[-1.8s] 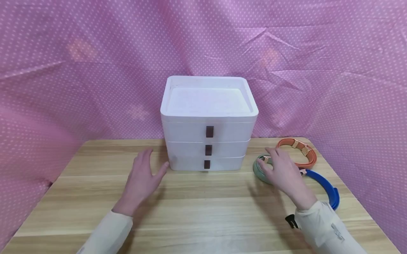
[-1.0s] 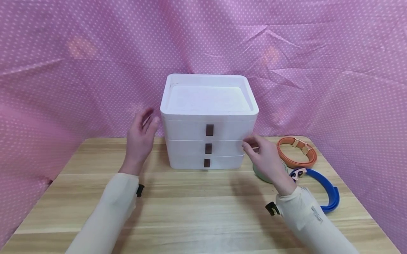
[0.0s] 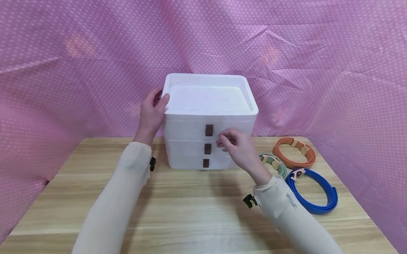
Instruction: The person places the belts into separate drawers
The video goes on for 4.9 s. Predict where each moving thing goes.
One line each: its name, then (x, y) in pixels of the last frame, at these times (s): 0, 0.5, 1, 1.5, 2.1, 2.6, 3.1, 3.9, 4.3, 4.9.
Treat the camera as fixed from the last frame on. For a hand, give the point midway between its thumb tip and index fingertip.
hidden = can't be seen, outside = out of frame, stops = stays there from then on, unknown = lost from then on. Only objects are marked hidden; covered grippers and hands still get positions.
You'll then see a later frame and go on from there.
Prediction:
right hand: (216, 137) (209, 136) (205, 136) (204, 135) (204, 134) (205, 138) (205, 141) stops

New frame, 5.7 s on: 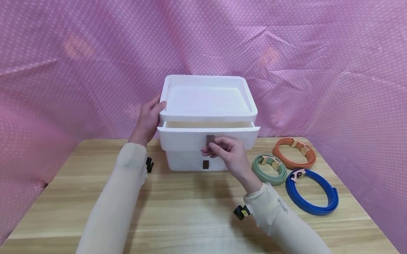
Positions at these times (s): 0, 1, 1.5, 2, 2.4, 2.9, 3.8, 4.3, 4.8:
right hand: (205, 146) (206, 149) (205, 149) (205, 150) (206, 151) (205, 151) stops

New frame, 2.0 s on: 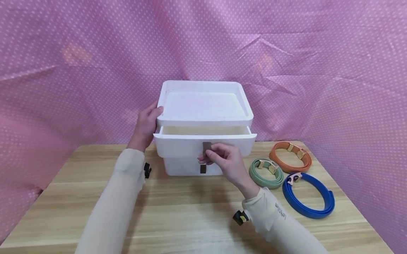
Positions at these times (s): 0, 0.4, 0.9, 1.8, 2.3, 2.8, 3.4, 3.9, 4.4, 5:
right hand: (202, 153) (202, 154) (202, 154) (202, 156) (203, 156) (203, 157) (203, 157) (202, 159) (203, 161) (203, 162)

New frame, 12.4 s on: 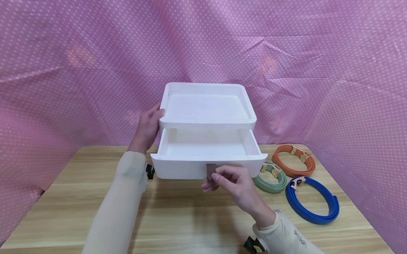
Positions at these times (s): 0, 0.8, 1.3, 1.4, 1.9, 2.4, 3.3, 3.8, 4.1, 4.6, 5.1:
coiled green belt: (271, 178) (271, 178) (271, 178) (271, 178) (271, 178) (271, 178) (268, 173) (276, 154) (281, 144) (273, 135) (254, 138)

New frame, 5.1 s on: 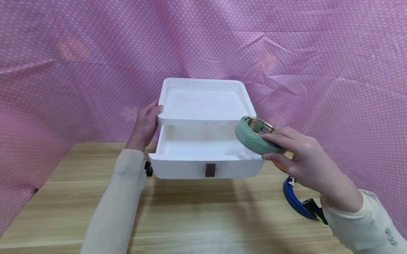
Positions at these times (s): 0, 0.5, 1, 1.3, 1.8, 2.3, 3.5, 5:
coiled green belt: (258, 136) (237, 140) (227, 142) (224, 140) (220, 140) stops
right hand: (259, 147) (239, 152) (229, 151) (224, 148) (220, 147) (218, 146) (216, 143) (218, 176)

